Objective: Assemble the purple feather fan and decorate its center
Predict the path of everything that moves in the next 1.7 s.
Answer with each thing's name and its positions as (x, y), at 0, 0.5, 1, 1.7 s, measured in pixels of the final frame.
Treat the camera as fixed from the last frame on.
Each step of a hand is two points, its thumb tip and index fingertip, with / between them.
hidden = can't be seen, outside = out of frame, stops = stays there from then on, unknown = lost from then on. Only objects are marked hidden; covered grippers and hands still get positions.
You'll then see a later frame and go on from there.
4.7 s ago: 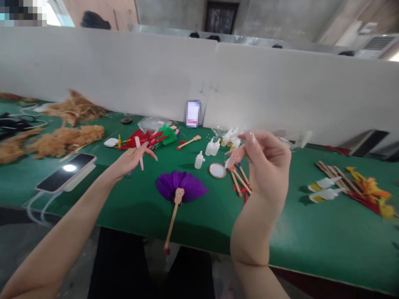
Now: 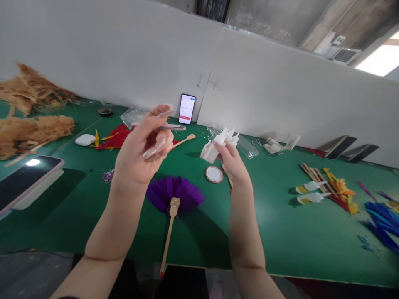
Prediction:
pink tweezers: (162, 126) (162, 126) (163, 128) (199, 148)
small white glue bottle with yellow label: (212, 153) (232, 148) (238, 145) (286, 144)
left hand: (166, 114)/(169, 110) (165, 116)/(171, 109) (170, 118)/(174, 112) (208, 145)/(205, 144)
right hand: (213, 142)/(209, 146) (231, 143)/(228, 139) (229, 155)/(238, 138) (313, 143)/(296, 135)

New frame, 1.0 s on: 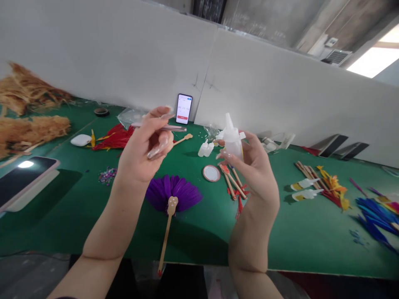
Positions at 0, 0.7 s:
pink tweezers: (160, 127) (196, 147)
small white glue bottle with yellow label: (233, 144) (277, 141)
left hand: (167, 118)/(170, 111) (204, 144)/(201, 143)
right hand: (225, 153)/(233, 137) (302, 140)/(287, 133)

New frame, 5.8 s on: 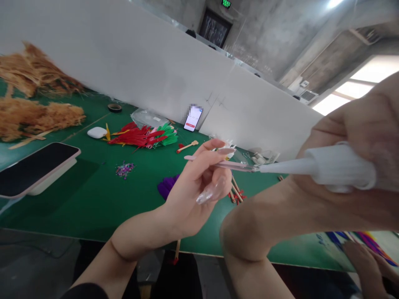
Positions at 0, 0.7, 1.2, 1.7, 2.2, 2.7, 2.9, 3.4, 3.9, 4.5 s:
pink tweezers: (218, 163) (217, 161) (220, 160) (257, 144) (262, 152) (270, 159) (275, 166) (275, 172) (283, 186) (281, 189)
small white glue bottle with yellow label: hidden hidden (338, 168) (286, 188) (259, 199) (258, 208) (262, 210) (274, 217) (278, 219) (281, 222)
left hand: (222, 153)/(224, 148) (220, 150)/(220, 148) (229, 150)/(227, 146) (269, 147)/(271, 136) (277, 156)/(277, 149) (285, 164)/(285, 155) (291, 169)/(291, 162) (289, 174)/(292, 167) (297, 186)/(303, 180) (299, 189)/(302, 179)

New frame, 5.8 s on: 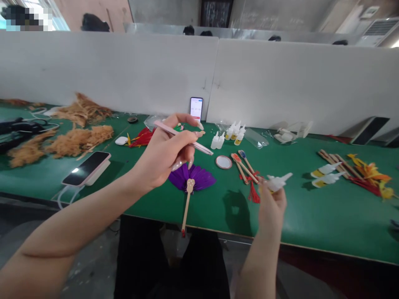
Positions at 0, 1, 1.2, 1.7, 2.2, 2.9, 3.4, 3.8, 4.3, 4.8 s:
pink tweezers: (184, 138) (164, 173) (165, 174) (168, 176) (167, 177) (167, 178) (167, 177) (166, 176) (163, 173) (146, 155)
small white glue bottle with yellow label: (277, 184) (234, 186) stops
left hand: (197, 134)/(197, 127) (170, 173)/(171, 168) (170, 174)/(172, 169) (172, 176)/(175, 172) (174, 174)/(174, 172) (174, 172)/(172, 172) (174, 172)/(173, 173) (173, 172)/(172, 172) (170, 170)/(169, 169) (156, 149)/(155, 147)
right hand: (263, 182)/(270, 178) (244, 197)/(263, 195) (243, 202)/(258, 201) (239, 201)/(251, 198) (224, 199)/(230, 193) (179, 193)/(176, 187) (178, 193)/(175, 185) (178, 194)/(176, 185) (179, 192)/(177, 185) (198, 171)/(195, 168)

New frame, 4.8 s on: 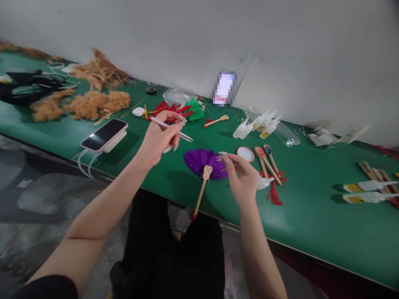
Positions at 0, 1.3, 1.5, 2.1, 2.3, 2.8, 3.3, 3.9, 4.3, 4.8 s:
pink tweezers: (171, 130) (216, 84) (213, 86) (215, 89) (216, 87) (215, 86) (209, 87) (212, 87) (209, 84) (210, 84)
left hand: (183, 125)/(182, 122) (240, 76)/(227, 99) (231, 71)/(218, 100) (230, 68)/(215, 105) (233, 68)/(215, 105) (238, 72)/(218, 105) (237, 77)/(220, 103) (238, 75)/(223, 104) (230, 71)/(218, 102) (233, 70)/(221, 96)
right hand: (226, 160)/(222, 156) (240, 116)/(237, 108) (253, 115)/(243, 120) (243, 124)/(241, 109) (246, 124)/(241, 107) (244, 124)/(238, 112) (246, 121)/(242, 106) stops

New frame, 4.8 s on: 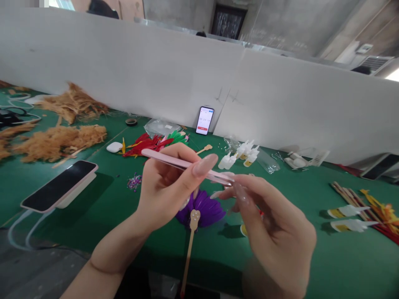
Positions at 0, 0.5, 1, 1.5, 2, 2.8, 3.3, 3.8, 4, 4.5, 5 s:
pink tweezers: (187, 167) (186, 171) (184, 176) (186, 181) (185, 181) (185, 180) (185, 179) (173, 160) (173, 157) stops
left hand: (212, 160)/(202, 176) (206, 164)/(200, 180) (201, 172)/(198, 187) (202, 179)/(202, 195) (204, 183)/(201, 195) (211, 180)/(200, 196) (214, 179)/(203, 195) (183, 148)/(192, 168) (185, 148)/(194, 165) (186, 147)/(195, 162) (182, 148)/(196, 163)
right hand: (237, 194)/(227, 183) (235, 205)/(227, 190) (230, 216)/(216, 208) (232, 219)/(213, 219) (229, 219)/(213, 221) (229, 219)/(212, 221) (225, 212)/(208, 220) (228, 209)/(209, 209) (229, 210)/(211, 209) (230, 210)/(210, 210) (230, 205)/(211, 205)

